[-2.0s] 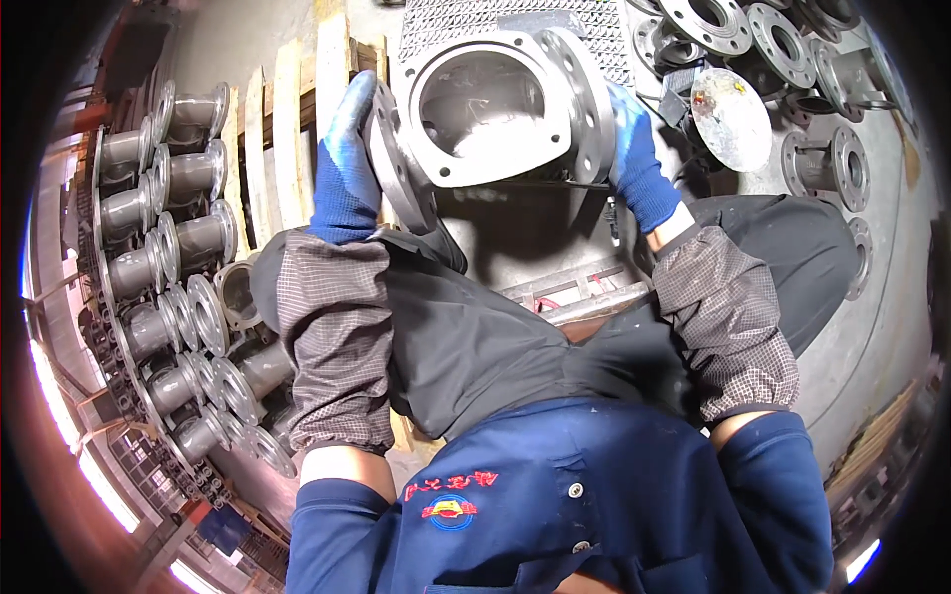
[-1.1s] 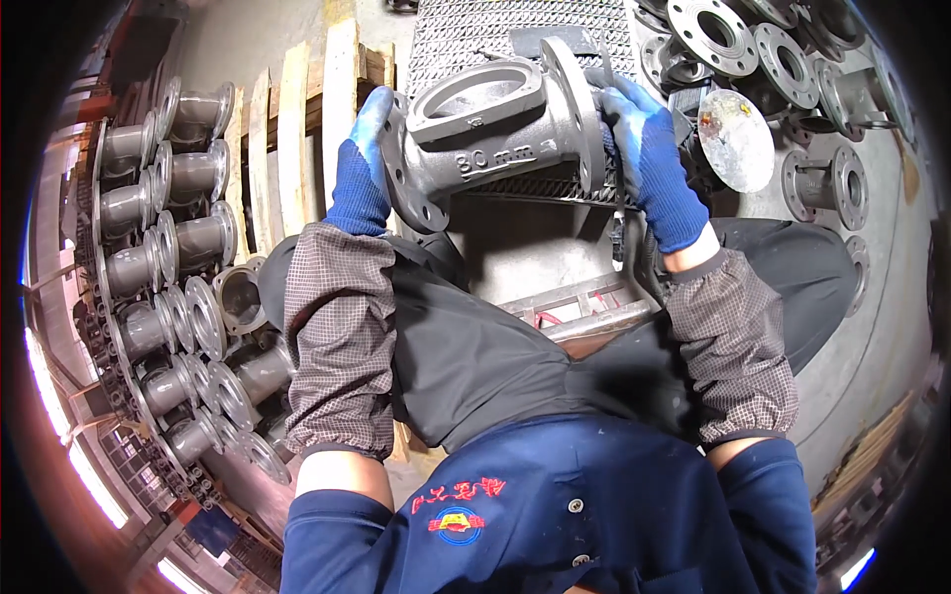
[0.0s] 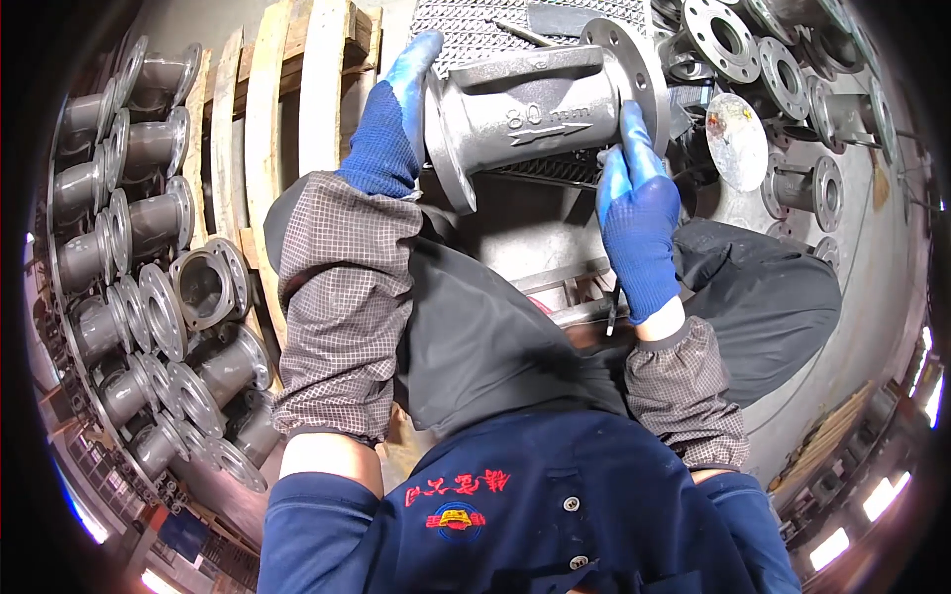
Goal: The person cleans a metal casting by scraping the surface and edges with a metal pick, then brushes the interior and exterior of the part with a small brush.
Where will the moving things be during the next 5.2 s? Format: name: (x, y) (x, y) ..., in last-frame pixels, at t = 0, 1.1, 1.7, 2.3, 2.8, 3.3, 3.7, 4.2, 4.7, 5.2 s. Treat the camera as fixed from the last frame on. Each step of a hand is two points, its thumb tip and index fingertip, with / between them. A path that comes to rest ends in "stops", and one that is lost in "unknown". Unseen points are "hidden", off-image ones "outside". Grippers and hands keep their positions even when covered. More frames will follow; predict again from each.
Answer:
gray flanged metal valve casting: (532, 116) (572, 72) (610, 63) (586, 59) (586, 59) (536, 59) (528, 59) (533, 60) (508, 61) (542, 78)
thin flat metal scraper pick: (615, 297) (656, 134) (674, 106) (639, 188) (631, 229) (728, 201) (719, 196) (714, 194) (717, 187) (678, 131)
left hand: (430, 35)/(452, 36) (533, 31)/(526, 10) (515, 15)/outside (652, 115)/(658, 129) (608, 113)/(617, 105) (420, 59)/(420, 20) (411, 28)/(426, 26) (420, 31)/(428, 26) (388, 34)/(418, 25) (459, 71)/(456, 54)
right hand: (617, 153)/(631, 113) (674, 140)/(684, 109) (659, 103)/(686, 92) (645, 219)/(655, 163) (669, 245)/(628, 229) (736, 223)/(736, 204) (727, 211)/(728, 195) (722, 213)/(722, 195) (726, 205)/(728, 187) (697, 182)/(694, 137)

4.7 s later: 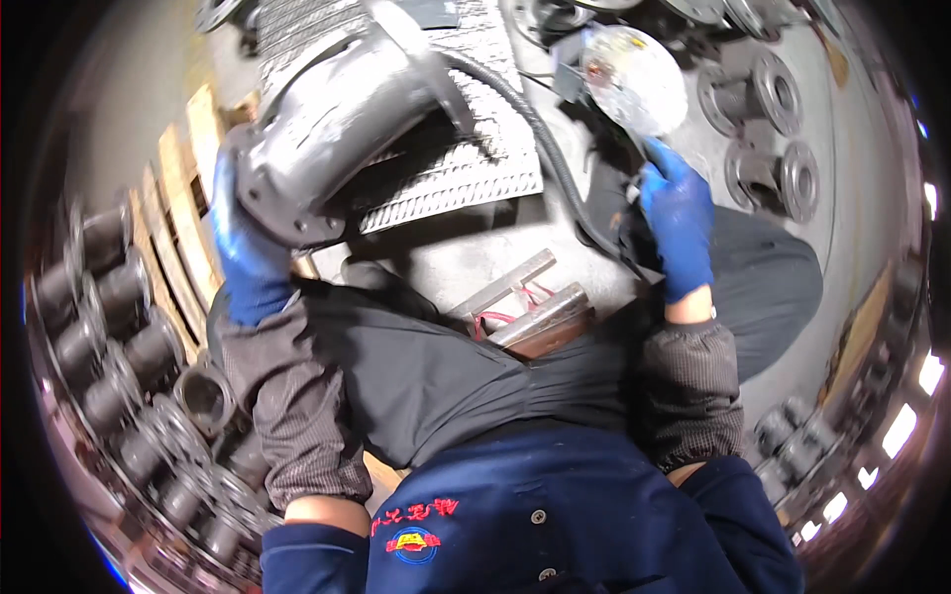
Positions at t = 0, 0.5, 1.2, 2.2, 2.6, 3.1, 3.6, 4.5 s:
gray flanged metal valve casting: (342, 126) (346, 153) (348, 155) (355, 152) (354, 150) (342, 157) stops
thin flat metal scraper pick: (642, 148) (527, 130) (437, 154) (440, 155) (429, 150) (422, 149) (418, 148) (404, 154)
left hand: (230, 159)/(261, 125) (289, 173)/(294, 143) (322, 189)/(293, 178) (321, 185)/(295, 178) (323, 187)/(294, 182) (319, 186)/(299, 169) (319, 187)/(292, 185) (323, 184)/(295, 173)
right hand: (657, 167)/(656, 144) (570, 181)/(546, 131) (495, 184)/(454, 145) (490, 183)/(453, 147) (486, 184)/(443, 145) (476, 173)/(434, 137) (468, 173)/(430, 135) (484, 191)/(416, 151)

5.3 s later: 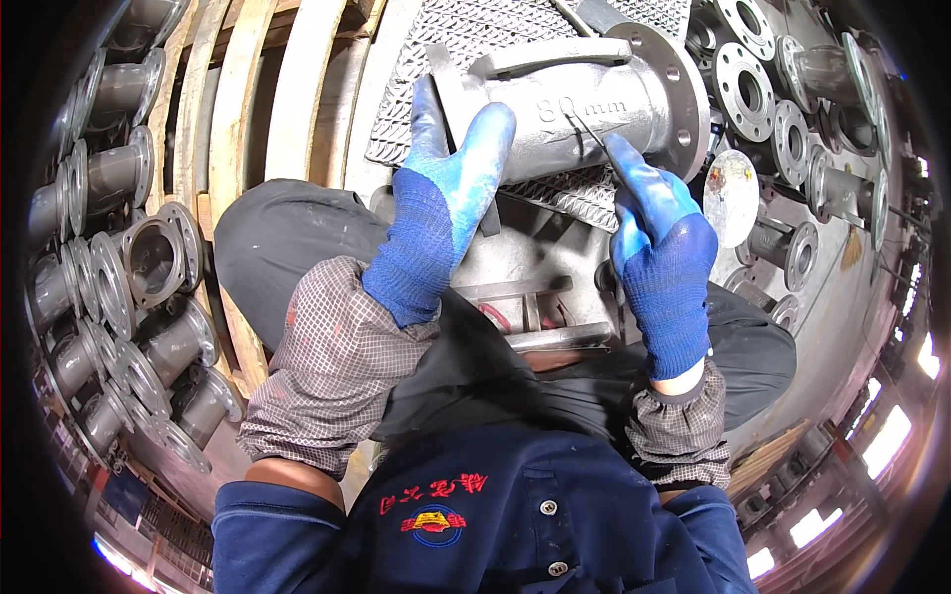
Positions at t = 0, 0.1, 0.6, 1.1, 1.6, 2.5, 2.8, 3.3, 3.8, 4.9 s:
thin flat metal scraper pick: (599, 143) (596, 142) (595, 142) (594, 144) (590, 144) (585, 141) (584, 139) (696, 207) (693, 246) (694, 243)
left hand: (504, 131)/(422, 92) (501, 126)/(420, 87) (505, 118)/(492, 100) (514, 121)/(441, 85) (520, 124)/(452, 85) (503, 115)/(474, 88) (486, 107)/(490, 93) (497, 139)/(469, 98) (434, 161)/(451, 115) (434, 159)/(451, 114)
right hand: (645, 210)/(618, 148) (643, 208)/(616, 148) (629, 201)/(614, 148) (616, 202)/(615, 151) (613, 214)/(607, 154) (618, 213)/(596, 148) (628, 217)/(602, 149) (687, 242)/(702, 207) (687, 262)/(698, 245) (686, 260)/(692, 239)

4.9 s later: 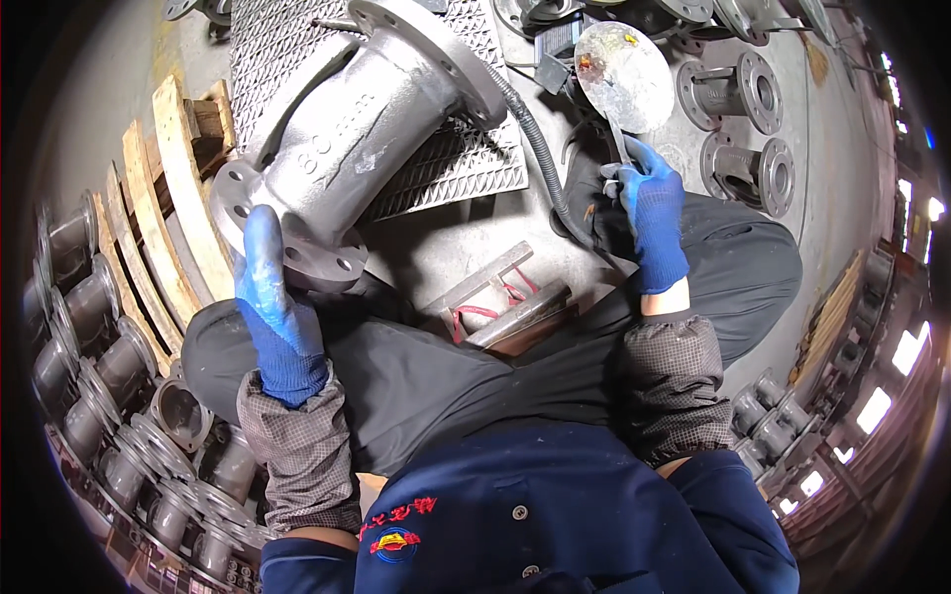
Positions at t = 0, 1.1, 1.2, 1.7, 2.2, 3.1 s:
thin flat metal scraper pick: (620, 146) (639, 151) (628, 151) (627, 148) (627, 148) (632, 139)
right hand: (619, 168)/(617, 141) (646, 167)/(631, 136) (633, 170)/(621, 142) (624, 167)/(628, 139) (626, 167)/(629, 137) (634, 161)/(639, 136)

